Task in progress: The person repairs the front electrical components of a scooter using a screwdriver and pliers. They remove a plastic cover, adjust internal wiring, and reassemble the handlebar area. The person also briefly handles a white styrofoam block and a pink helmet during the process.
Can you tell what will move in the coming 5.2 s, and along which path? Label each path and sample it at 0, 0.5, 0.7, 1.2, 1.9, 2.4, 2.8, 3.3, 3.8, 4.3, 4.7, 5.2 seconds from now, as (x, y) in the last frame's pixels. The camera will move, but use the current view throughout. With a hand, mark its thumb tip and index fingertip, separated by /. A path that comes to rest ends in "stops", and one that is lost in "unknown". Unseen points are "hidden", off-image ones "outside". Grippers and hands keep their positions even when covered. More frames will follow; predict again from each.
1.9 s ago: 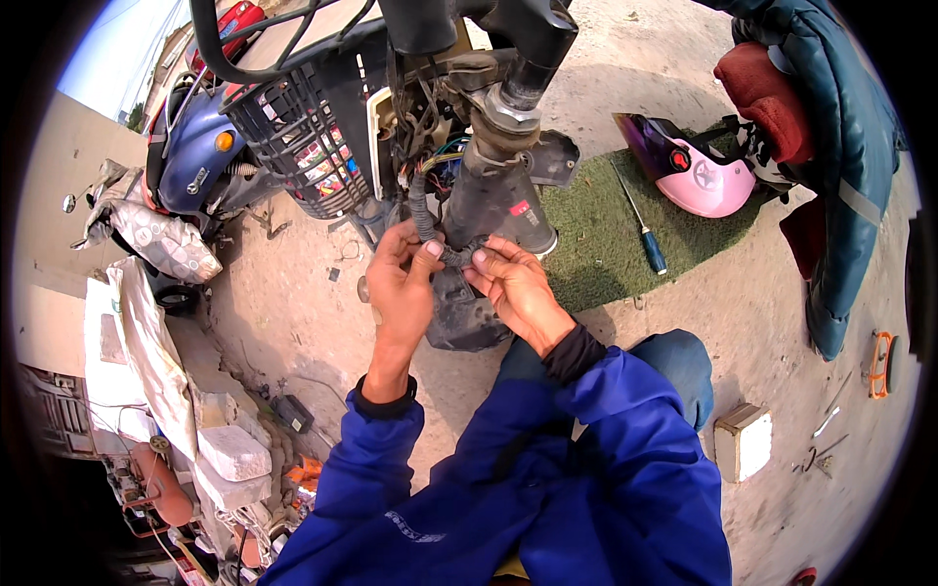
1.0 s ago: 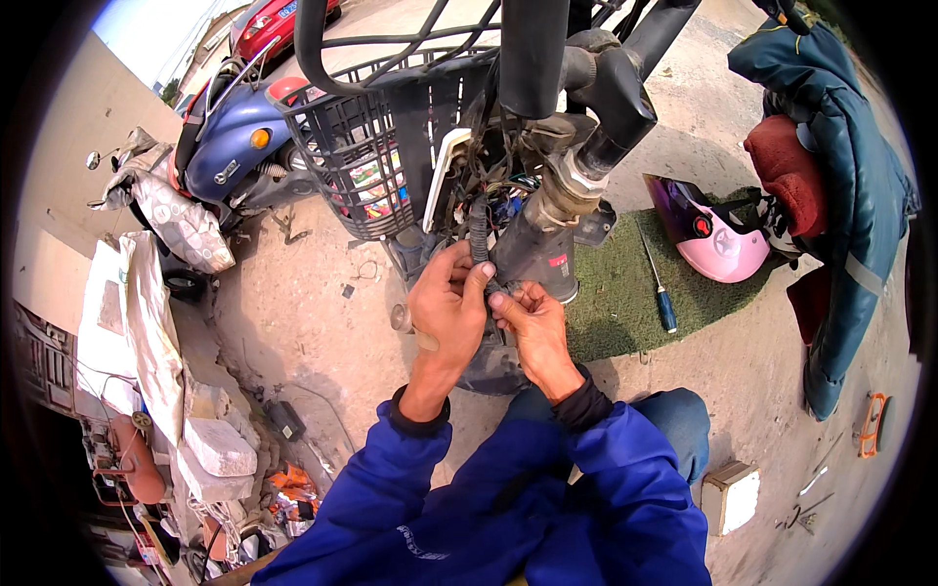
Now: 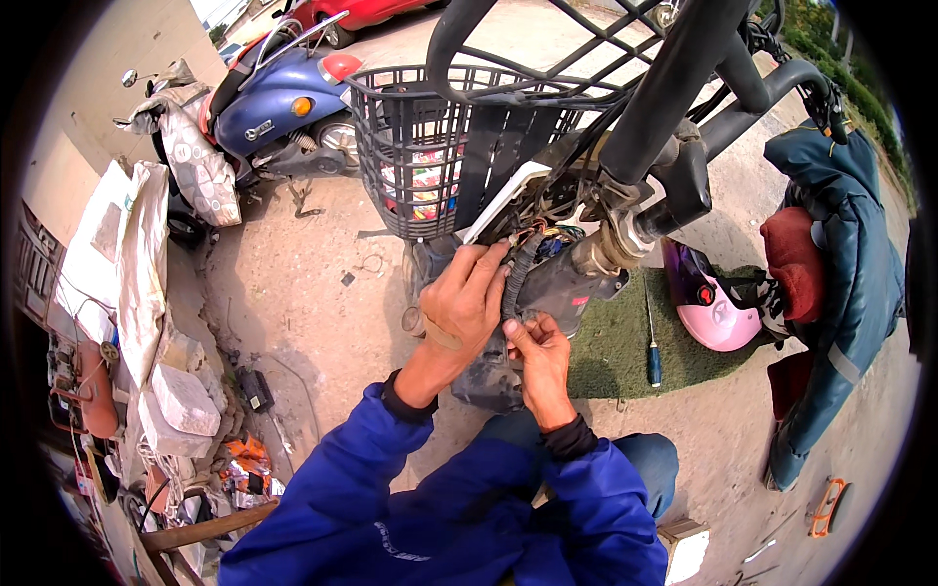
left hand: (502, 269)/(500, 246) (501, 234)/(475, 190) (498, 231)/(480, 198) (520, 259)/(483, 201) (533, 224)/(485, 179) (528, 215)/(491, 176) (519, 220)/(496, 177) (472, 279)/(462, 252) (475, 277)/(465, 263) (479, 278)/(477, 258) (469, 289)/(464, 265) (481, 261)/(461, 206)

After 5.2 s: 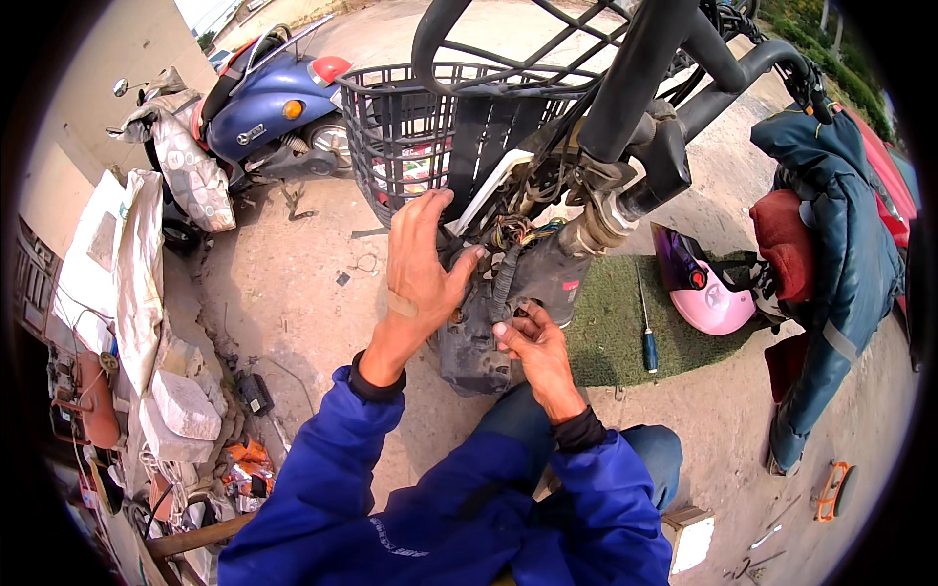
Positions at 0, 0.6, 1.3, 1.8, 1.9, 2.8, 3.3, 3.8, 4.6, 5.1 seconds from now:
scooter wiring harness with connectors: (507, 264) (509, 262) (504, 264) (497, 263) (493, 264) (505, 298) stops
scooter steering assembly with black basket: (454, 139) (454, 141) (454, 140) (452, 132) (448, 132) (449, 76) (465, 107) (460, 115) (425, 106) (433, 232)
left hand: (473, 250)/(451, 197) (481, 233)/(471, 209) (475, 236)/(464, 215) (509, 208)/(475, 174) (499, 205)/(471, 175) (472, 204)/(432, 150) (482, 203)/(463, 152) (471, 178)/(441, 151) (441, 155)/(414, 128) (448, 356)/(424, 317)
right hand: (496, 325)/(519, 303) (500, 323)/(524, 303) (498, 323)/(523, 303) (491, 325)/(518, 305) (490, 326)/(518, 306) (512, 387)/(525, 366) (539, 365)/(551, 347) (751, 438)/(771, 429) (679, 539)/(708, 543) (686, 536)/(715, 518)

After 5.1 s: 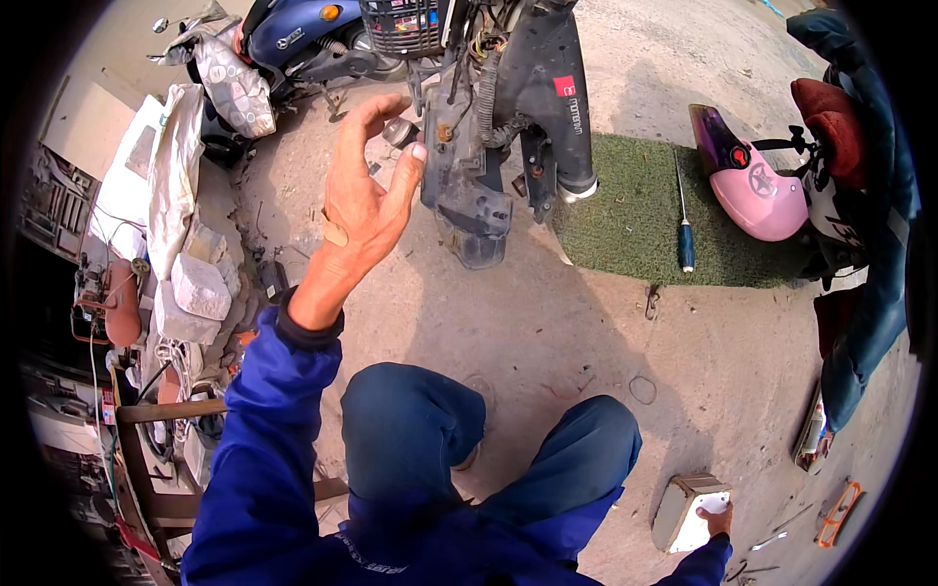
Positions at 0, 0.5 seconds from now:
left hand: (422, 146)/(398, 96) (427, 367)/(427, 351)
right hand: (695, 513)/(728, 501) (690, 498)/(706, 487)

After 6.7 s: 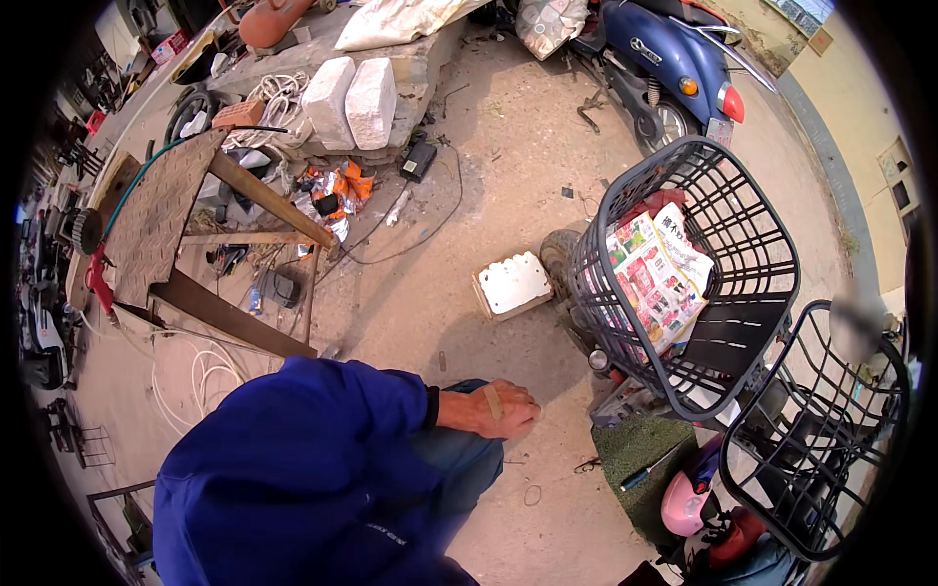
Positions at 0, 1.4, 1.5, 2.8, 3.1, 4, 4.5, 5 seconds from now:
short black wire with red tip: (451, 97) (451, 97) (451, 97) (451, 97) (451, 97) (443, 95) (516, 47) outside
left hand: (528, 422)/(524, 416) (270, 436)/(275, 444) (269, 431)/(274, 441) (408, 70)/(398, 96) (435, 79)/(424, 98) (429, 134)/(423, 137) (463, 76)/(460, 83) outside/(424, 10)

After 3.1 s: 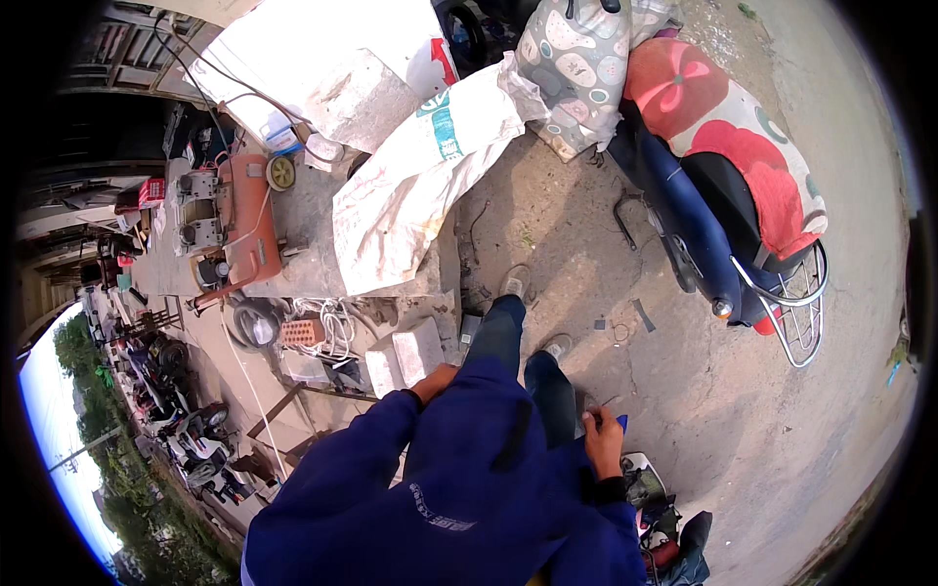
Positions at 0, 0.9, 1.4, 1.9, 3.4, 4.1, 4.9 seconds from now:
short black wire with red tip: (473, 226) (466, 228) (526, 291) (439, 336) hidden hidden hidden
left hand: (469, 368)/(466, 372) (471, 263)/(467, 259) (490, 320)/(488, 312) (421, 353)/(429, 342) (577, 303)/(565, 304) (748, 360)/(741, 353) (775, 410)/(774, 407)
right hand: (586, 415)/(589, 413) (524, 424)/(529, 416) (515, 422)/(527, 416) (576, 439)/(581, 434) (566, 453)/(559, 450) (631, 431)/(622, 424) (707, 441)/(701, 436)

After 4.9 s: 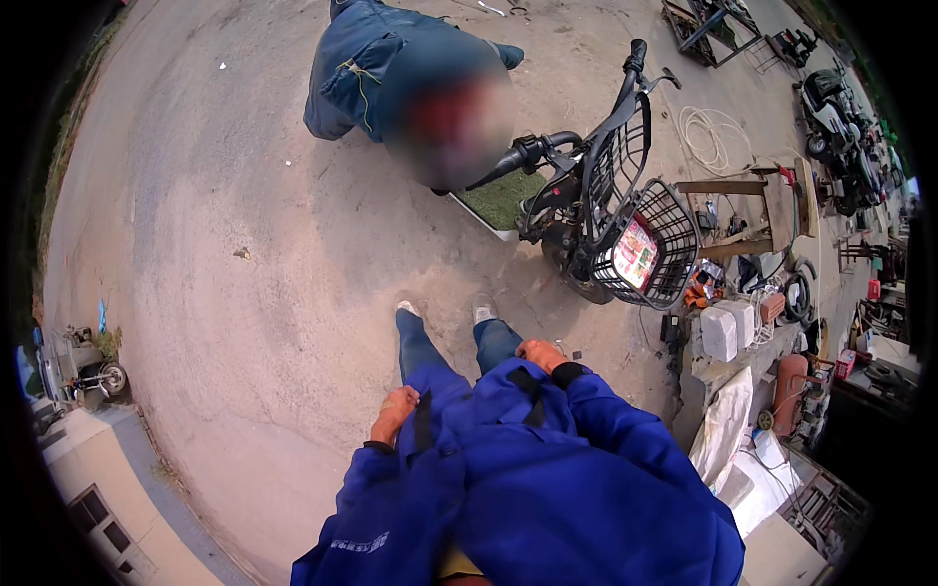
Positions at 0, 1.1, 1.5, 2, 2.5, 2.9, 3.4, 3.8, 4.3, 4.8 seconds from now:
scooter steering assembly with black basket: (638, 239) (638, 239) (638, 239) (638, 239) (630, 249) (633, 251) (626, 248) stops
left hand: (413, 400)/(413, 399) (387, 296)/(384, 297) (547, 209)/(550, 207) (581, 217)/(571, 205) (590, 206)/(583, 200) (590, 213)/(590, 209) (564, 200)/(576, 194) (574, 210)/(582, 206) (580, 207)/(582, 203) (575, 196)/(581, 192)
right hand: (518, 361)/(518, 355) (450, 333)/(447, 330) (529, 227)/(532, 224) (561, 235)/(564, 235) (590, 230)/(605, 228) (591, 229)/(605, 224) (584, 232)/(588, 234) (560, 227)/(571, 235) (561, 217)/(563, 217) (581, 221)/(580, 213)

